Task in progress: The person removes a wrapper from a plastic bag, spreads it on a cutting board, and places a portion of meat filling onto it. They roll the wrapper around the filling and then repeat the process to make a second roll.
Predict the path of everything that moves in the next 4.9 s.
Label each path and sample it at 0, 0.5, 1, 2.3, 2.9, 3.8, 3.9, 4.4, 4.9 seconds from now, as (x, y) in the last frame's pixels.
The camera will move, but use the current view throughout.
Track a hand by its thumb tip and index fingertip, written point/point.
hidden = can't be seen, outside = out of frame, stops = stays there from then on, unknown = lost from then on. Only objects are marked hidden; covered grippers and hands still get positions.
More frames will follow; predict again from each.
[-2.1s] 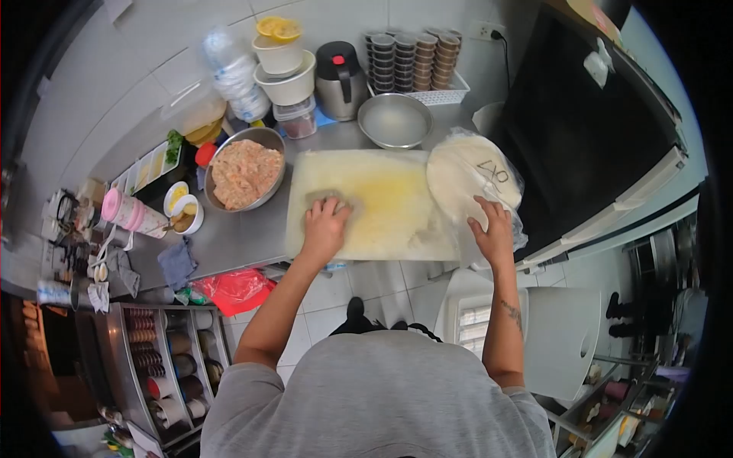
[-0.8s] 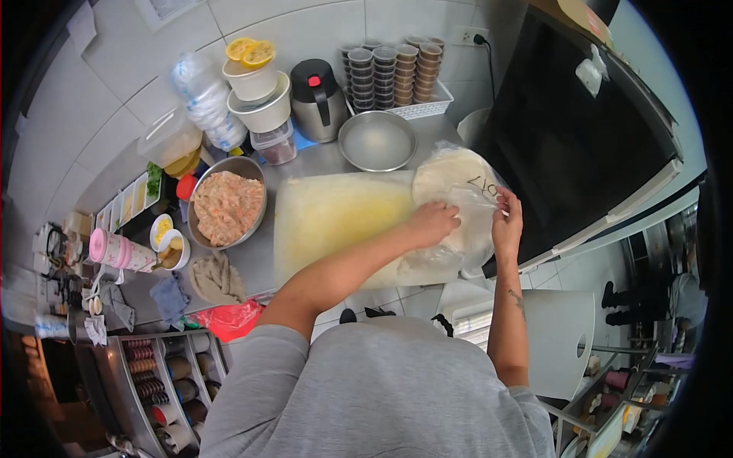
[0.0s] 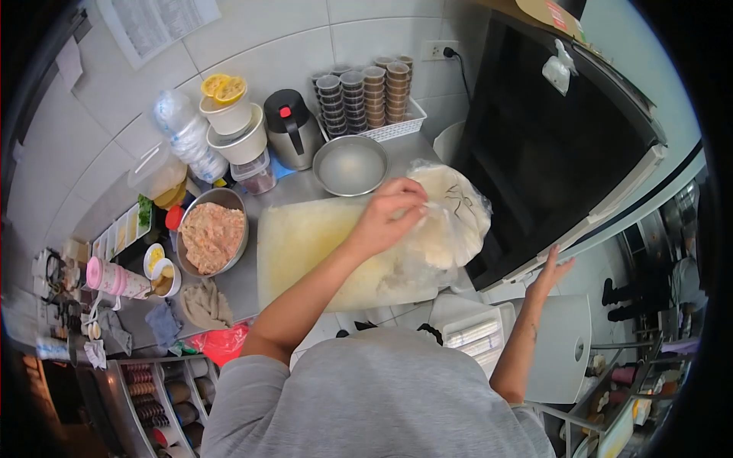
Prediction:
thin round wrapper: (428, 232) (373, 208) (422, 235) (277, 254) (295, 270) (270, 289) (281, 283) (306, 272) (315, 270)
left hand: (422, 213)/(425, 209) (360, 164)/(372, 159) (407, 192)/(419, 188) (263, 215)/(271, 213) (264, 215)/(273, 210) (274, 237)/(284, 231) (304, 220)/(311, 215) (277, 242)/(274, 236) (289, 242)/(285, 238)
right hand: (552, 245)/(566, 251) (546, 228)/(565, 242) (540, 201)/(558, 216) (528, 195)/(555, 217) (345, 261)/(341, 233) (305, 273)/(305, 253) (321, 268)/(323, 256) (350, 259)/(355, 258) (369, 265)/(379, 262)

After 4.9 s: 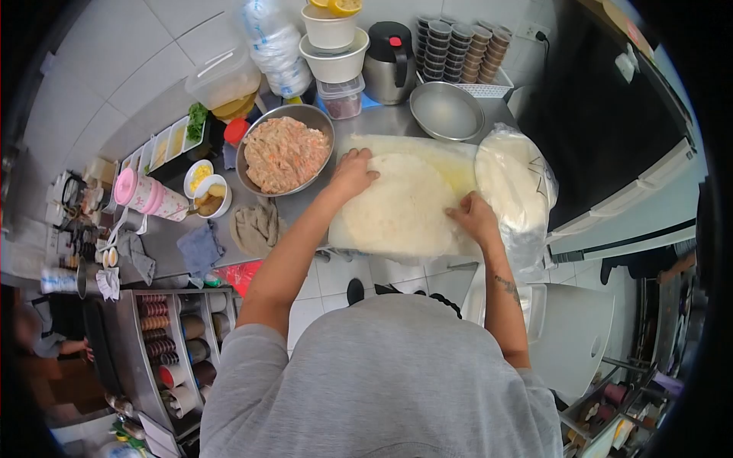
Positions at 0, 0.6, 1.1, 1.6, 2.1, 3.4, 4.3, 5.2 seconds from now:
thin round wrapper: (399, 206) (399, 200) (412, 195) (409, 194) stops
left hand: (374, 172)/(369, 167) (380, 150)/(386, 147) (370, 140)/(375, 136) (354, 179)/(349, 165) (349, 186)/(344, 172) (450, 116)/(456, 113) (386, 164)/(391, 156) (435, 163)/(440, 161)
right hand: (454, 211)/(463, 210) (450, 210)/(458, 204) (463, 204)/(470, 180) (442, 243)/(441, 232) (466, 216)/(472, 204) (452, 200)/(454, 185) (452, 203)/(452, 186) (454, 199)/(465, 176)

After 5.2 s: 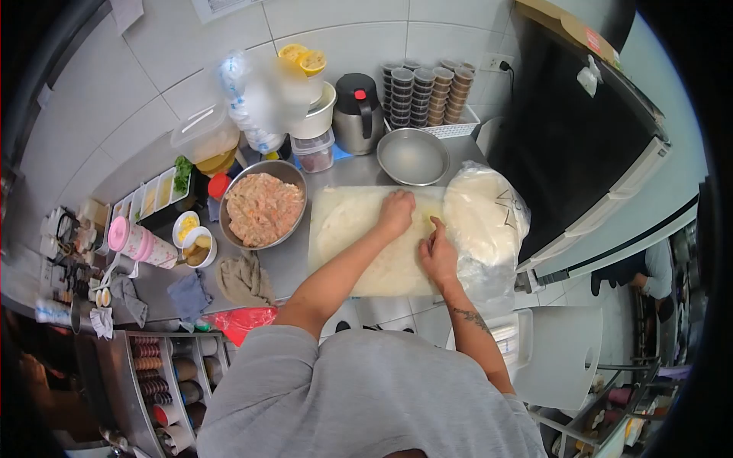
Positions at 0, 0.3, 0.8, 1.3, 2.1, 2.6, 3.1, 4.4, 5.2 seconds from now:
portion of meat filling: hidden hidden hidden hidden hidden (271, 213) (381, 246) (368, 242) (368, 241)
left hand: (404, 208)/(410, 206) (407, 224)/(410, 222) (367, 199)/(369, 189) (347, 241)/(346, 231) (286, 239)/(283, 226) (283, 222)/(282, 212) (363, 243)/(377, 231) (356, 247)/(358, 234) (345, 237)/(340, 218)
right hand: (424, 242)/(433, 218) (424, 243)/(435, 217) (425, 244)/(432, 220) (422, 241)/(429, 221) (424, 242)/(432, 222) (468, 257)/(471, 247) (424, 270)/(424, 258) (386, 247)/(385, 240) (392, 259)/(389, 228)

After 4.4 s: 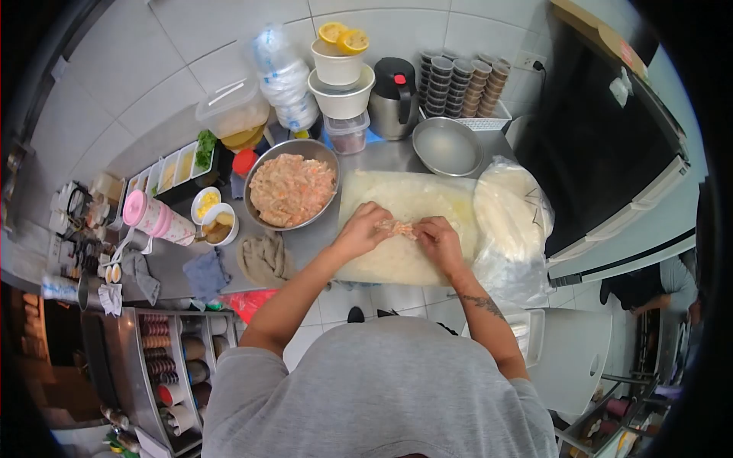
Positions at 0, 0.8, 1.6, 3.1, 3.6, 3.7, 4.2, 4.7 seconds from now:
portion of meat filling: (400, 229) (400, 228) (405, 229) (422, 234) (422, 232) (421, 232) (398, 227) (391, 228)
left hand: (388, 233)/(390, 220) (377, 222)/(374, 202) (329, 205)/(313, 205) (409, 232)/(412, 227) (411, 236)/(412, 227) (407, 238)/(409, 227) (388, 236)/(391, 222) (382, 230)/(381, 224)
right hand: (417, 235)/(417, 228) (422, 247)/(421, 216) (438, 238)/(438, 228) (435, 236)/(435, 224) (434, 243)/(432, 225) (434, 244)/(433, 224) (405, 237)/(405, 225) (388, 240)/(390, 211)

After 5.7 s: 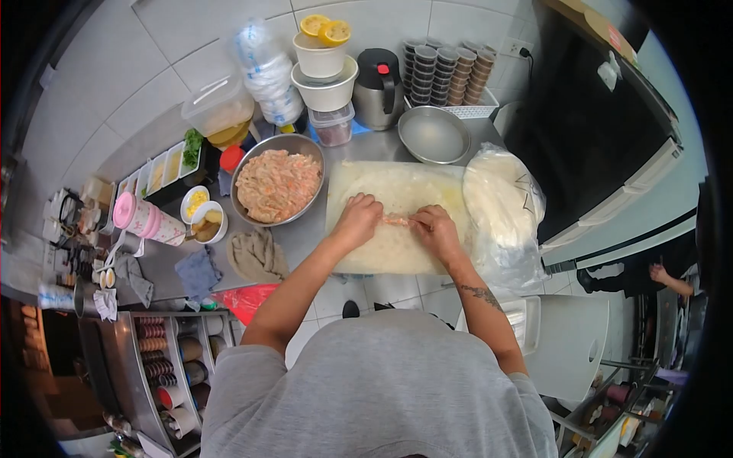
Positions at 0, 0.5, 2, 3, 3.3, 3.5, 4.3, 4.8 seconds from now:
portion of meat filling: (397, 220) (385, 218) (413, 222) (389, 219) (388, 219) (377, 218) stops
left hand: (376, 219)/(378, 215) (373, 225)/(374, 212) (411, 232)/(415, 209) (366, 220)/(368, 218) (375, 221)/(379, 215) (352, 215)/(356, 196) (352, 224)/(357, 210) (356, 216)/(356, 212)
right hand: (413, 228)/(411, 215) (393, 224)/(392, 204) (437, 235)/(434, 216) (411, 231)/(409, 217) (391, 231)/(389, 215) (380, 223)/(380, 206) (369, 233)/(365, 204) (390, 226)/(390, 218)

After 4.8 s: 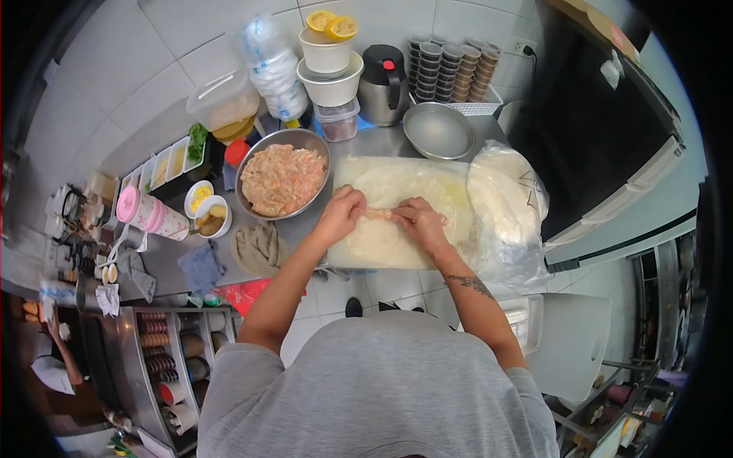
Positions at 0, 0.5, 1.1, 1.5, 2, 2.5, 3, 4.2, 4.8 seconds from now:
thin round wrapper: (395, 221) (395, 221) (395, 221) (395, 221) (397, 220) (407, 201) (401, 193) stops
portion of meat filling: (385, 213) (393, 215) (408, 218) (396, 215) (396, 215) hidden hidden hidden hidden
left hand: (360, 211)/(361, 206) (379, 214)/(384, 211) (401, 235)/(404, 215) (371, 215)/(373, 195) (371, 219)/(373, 206) (396, 202)/(395, 197) (386, 204)/(391, 191) (349, 183)/(358, 167) (382, 226)/(386, 208)
right hand: (395, 221)/(395, 213) (400, 224)/(399, 211) (439, 226)/(439, 206) (432, 255)/(428, 227) (415, 267)/(414, 259) (433, 214)/(442, 192) (399, 236)/(400, 204) unknown

